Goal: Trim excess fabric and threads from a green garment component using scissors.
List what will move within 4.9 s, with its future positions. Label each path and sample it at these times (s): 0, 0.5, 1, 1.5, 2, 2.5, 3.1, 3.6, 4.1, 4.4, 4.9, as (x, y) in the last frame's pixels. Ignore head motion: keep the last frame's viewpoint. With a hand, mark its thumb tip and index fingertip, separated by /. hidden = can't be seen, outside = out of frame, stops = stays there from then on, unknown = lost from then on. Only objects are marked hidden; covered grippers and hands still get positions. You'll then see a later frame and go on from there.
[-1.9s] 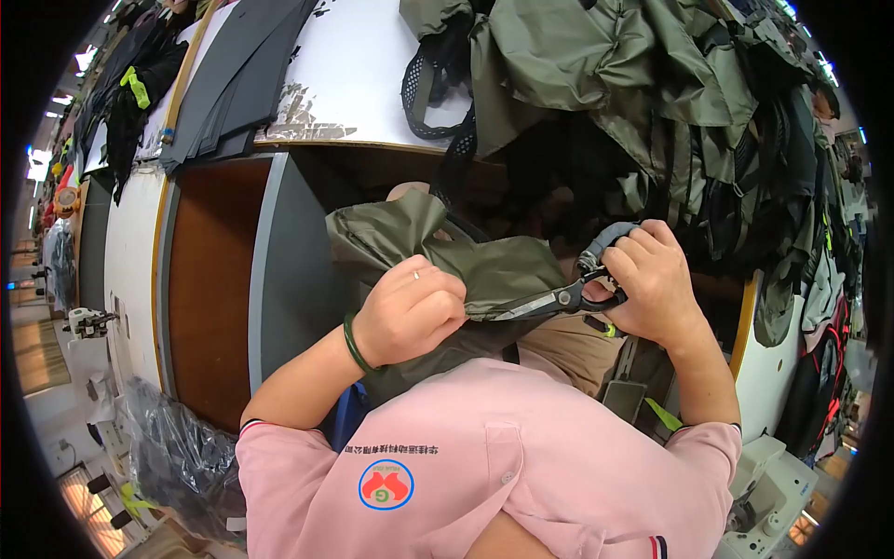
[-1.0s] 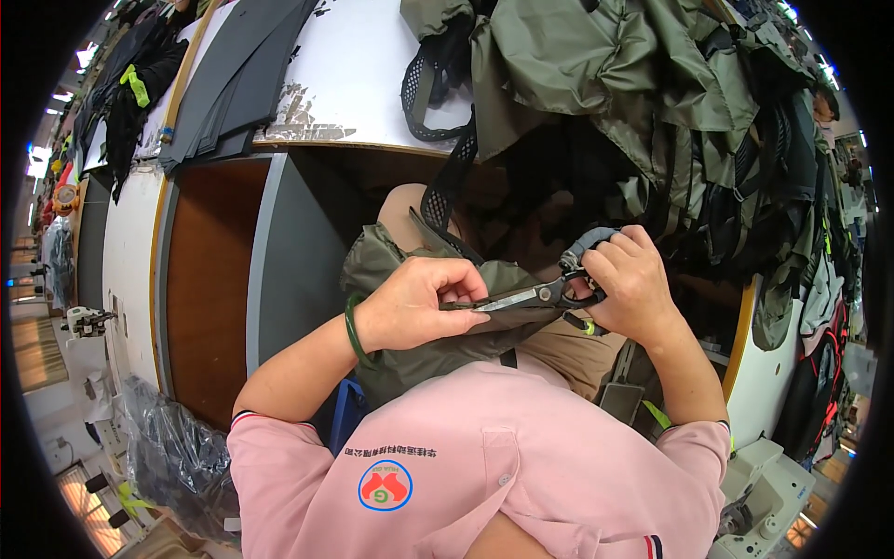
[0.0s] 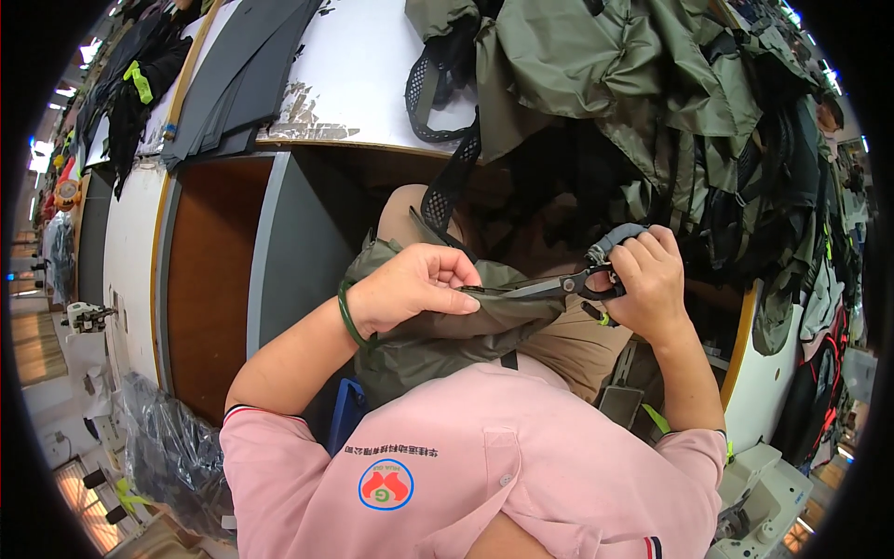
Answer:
black-handled scissors: (567, 285) (557, 281) (597, 286) (597, 307) (590, 308) (523, 337) (556, 316) (563, 306) (514, 309) (517, 313) (492, 275)
green backpack piece with mesh straps: (447, 319) (449, 320) (461, 263) (465, 268) (462, 270) (455, 265) (446, 302) (452, 321) (448, 330) (449, 331) (444, 344)
left hand: (474, 310)/(476, 291) (479, 313)/(483, 295) (447, 325)/(472, 332) (443, 330)/(466, 342) (441, 332)/(466, 343) (466, 329)/(482, 322) (404, 305)/(407, 301) (419, 329)/(418, 318) (433, 332)/(445, 321) (437, 331)/(450, 323) (462, 326)/(464, 309)
right hand: (611, 271)/(621, 270) (606, 265)/(613, 260) (626, 287)/(640, 275) (629, 302)/(643, 296) (618, 309)/(635, 297) (560, 316)/(555, 301) (564, 315)/(572, 300) (564, 317)/(573, 302) (543, 327)/(557, 296) (541, 329)/(560, 301) (487, 330)/(497, 300)

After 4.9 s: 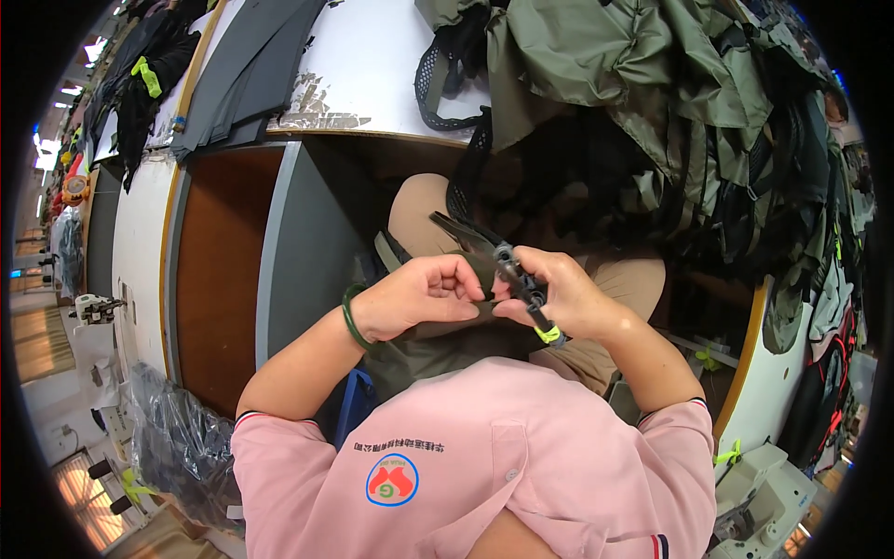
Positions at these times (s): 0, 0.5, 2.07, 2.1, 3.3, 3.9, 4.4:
black-handled scissors: (503, 263) (548, 266) (535, 294) (536, 293) (545, 294) (733, 64) (710, 142)
green backpack piece with mesh straps: (454, 333) (461, 306) (463, 299) (463, 299) (453, 332) hidden hidden
green backpack piece with dark padded panel: (584, 56) (584, 56) (584, 56) (584, 56) (584, 56) (584, 56) (624, 15)
left hand: (473, 314)/(475, 297) (439, 297)/(429, 292) (432, 316)/(426, 323) (432, 317)/(425, 323) (384, 362)/(395, 350) (361, 397)/(362, 388) (582, 130)/(556, 88)
right hand: (498, 319)/(508, 289) (527, 291)/(548, 269) (563, 290)/(576, 271) (564, 290)/(577, 271) (524, 322)/(544, 302) (716, 86)/(743, 96) (683, 129)/(698, 142)

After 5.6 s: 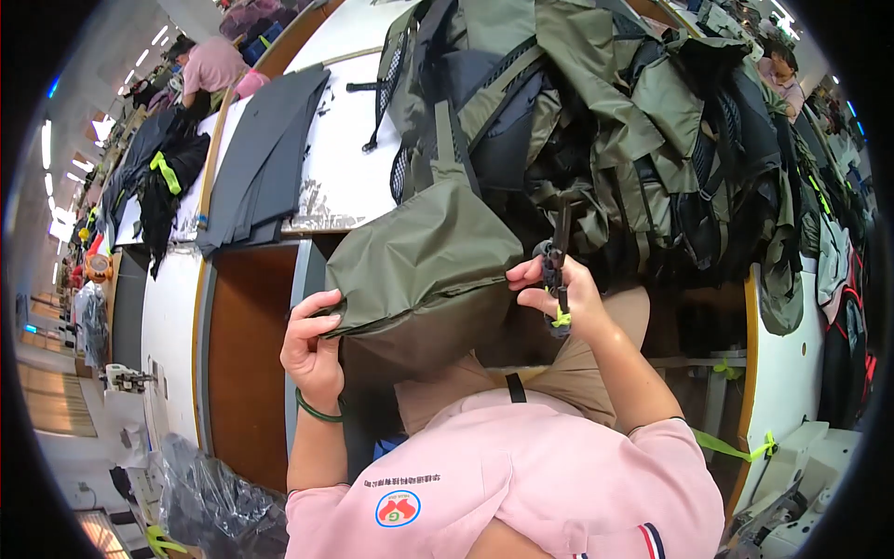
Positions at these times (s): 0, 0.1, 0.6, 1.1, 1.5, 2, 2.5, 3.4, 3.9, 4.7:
black-handled scissors: (555, 263) (545, 289) (506, 293) (528, 290) (547, 281) (533, 289) (567, 329) (564, 324) (526, 317) (548, 329)
green backpack piece with dark padded panel: (423, 279) (421, 285) (407, 312) (446, 324) (455, 337) (455, 340) (449, 328) (450, 330) (455, 344) (457, 345)
left hand: (340, 328)/(333, 326) (343, 341)/(334, 338) (324, 366)/(317, 362) (451, 350)/(449, 338) (452, 330)/(449, 331) (475, 369)/(463, 343) (454, 379)/(461, 374) (452, 374)/(460, 370) (473, 378)/(456, 356) (471, 373)/(458, 357)
right hand: (519, 299)/(528, 279) (511, 311)/(521, 285) (495, 299)/(498, 289) (509, 336)/(516, 318) (518, 331)/(526, 312) (502, 343)/(517, 323) (586, 345)/(598, 304) (577, 335)/(587, 312) (516, 365)/(531, 353) (571, 345)/(580, 309)

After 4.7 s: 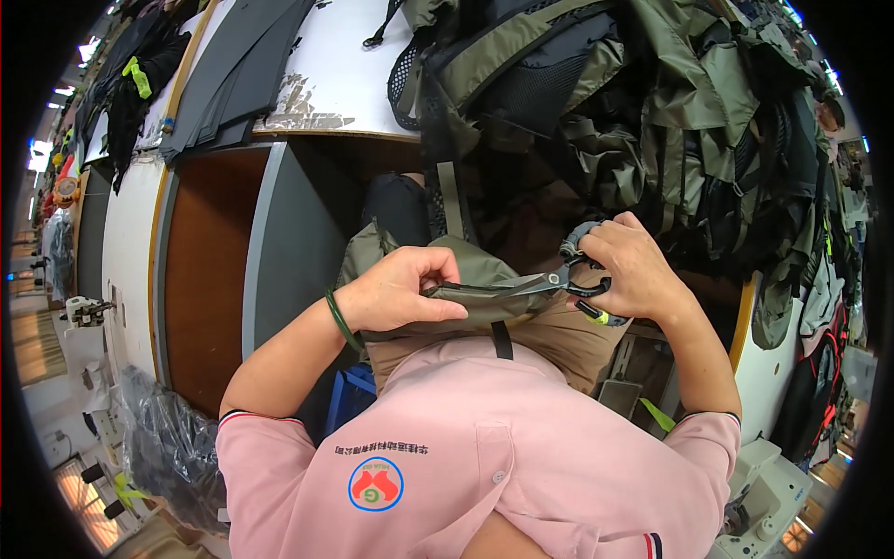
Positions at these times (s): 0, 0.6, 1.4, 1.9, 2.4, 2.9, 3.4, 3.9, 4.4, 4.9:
black-handled scissors: (555, 279) (553, 282) (552, 283) (548, 286) (540, 289) (541, 294) (535, 298) (532, 301) (537, 317) (552, 315)
left hand: (462, 318)/(449, 296) (464, 313)/(448, 296) (475, 317)/(456, 298) (473, 313)/(453, 295) (481, 318)/(459, 298) (481, 323)/(465, 302) (482, 328)/(466, 307) (483, 333)/(467, 312) (436, 302)/(422, 308) (445, 312)/(419, 303)
right hand: (576, 303)/(595, 265) (576, 303)/(598, 273) (578, 308)/(589, 267) (568, 309)/(593, 281) (561, 320)/(583, 280) (565, 327)/(590, 288) (559, 331)/(591, 297) (560, 333)/(585, 297) (523, 338)/(531, 316) (540, 335)/(554, 317)

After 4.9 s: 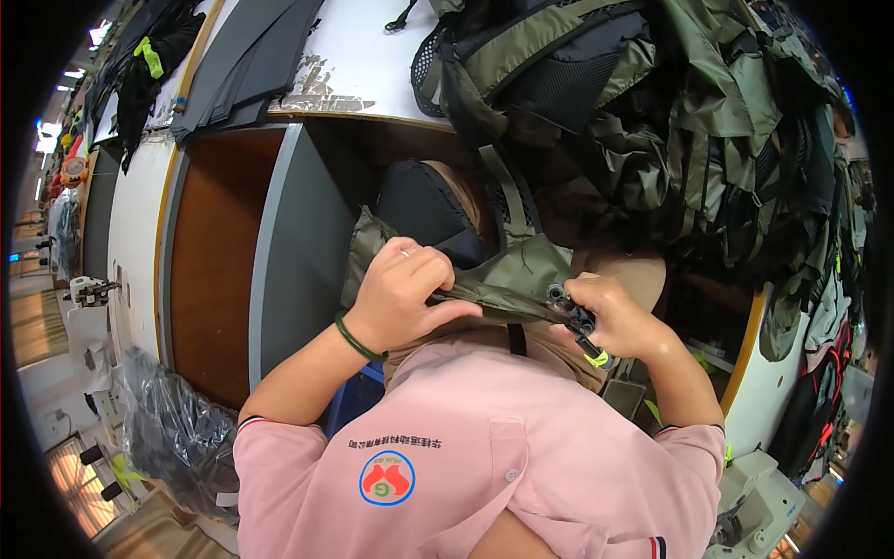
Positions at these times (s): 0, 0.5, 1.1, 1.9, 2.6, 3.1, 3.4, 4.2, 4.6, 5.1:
black-handled scissors: (570, 313) (569, 317) (532, 309) (533, 287) (524, 289) (527, 278) (529, 274) (544, 252) (542, 239) (537, 262)
green backpack piece with dark padded panel: (472, 277) (469, 285) (457, 283) (456, 291) (462, 288) (463, 284) stops
left hand: (463, 304)/(436, 294) (408, 312)/(411, 303) (407, 317)/(412, 318) (423, 307)/(438, 299) (436, 306)/(459, 297) (437, 303)/(463, 292) (438, 299)/(462, 285) (447, 298)/(473, 286) (456, 305)/(461, 273) (469, 298)/(458, 272)
right hand: (557, 333)/(572, 316) (570, 330)/(577, 317) (552, 326)/(575, 295) (551, 313)/(575, 281) (550, 310)/(572, 273) (561, 274)/(581, 253) (560, 263)/(582, 250) (559, 264)/(580, 246) (510, 289)/(524, 276) (574, 256)/(592, 245)

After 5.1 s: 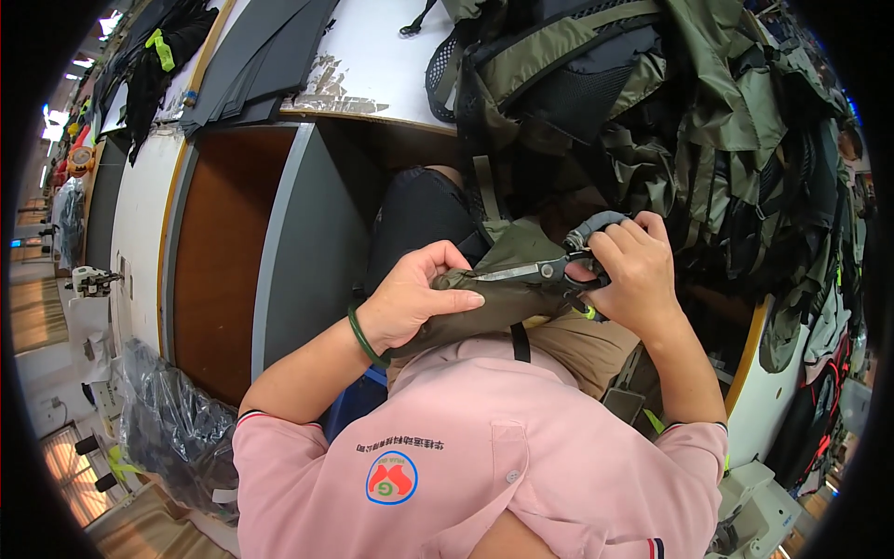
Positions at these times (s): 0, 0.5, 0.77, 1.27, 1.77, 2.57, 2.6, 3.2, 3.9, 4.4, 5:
black-handled scissors: (546, 270) (554, 270) (550, 268) (544, 267) (581, 242) (565, 275) (566, 275) (544, 293) (601, 218) (757, 163) (719, 174)
green backpack piece with dark padded panel: (475, 285) (481, 281) (481, 281) (480, 280) (488, 281) (486, 273) (485, 272) (485, 276) (377, 328) hidden hidden
green backpack piece with straps: (714, 81) (714, 81) (714, 81) (714, 81) (714, 81) (714, 81) (714, 81) (714, 81) (714, 81) (714, 81) (723, 42)
left hand: (479, 303)/(468, 277) (494, 292)/(476, 269) (493, 290)/(475, 269) (493, 291)/(478, 269) (497, 296)/(482, 274) (448, 297)/(450, 305) (447, 297)/(448, 307) (456, 307)/(453, 313) (335, 454)/(347, 450) (358, 363)/(360, 350) (503, 18)/outside
right hand: (581, 264)/(600, 254) (594, 264)/(610, 263) (589, 266)/(606, 260) (584, 261)/(599, 257) (558, 272)/(578, 258) (543, 302)/(566, 276) (547, 301)/(573, 275) (576, 287)/(593, 271) (576, 251)/(606, 232) (736, 140)/(759, 162) (687, 158)/(701, 166)

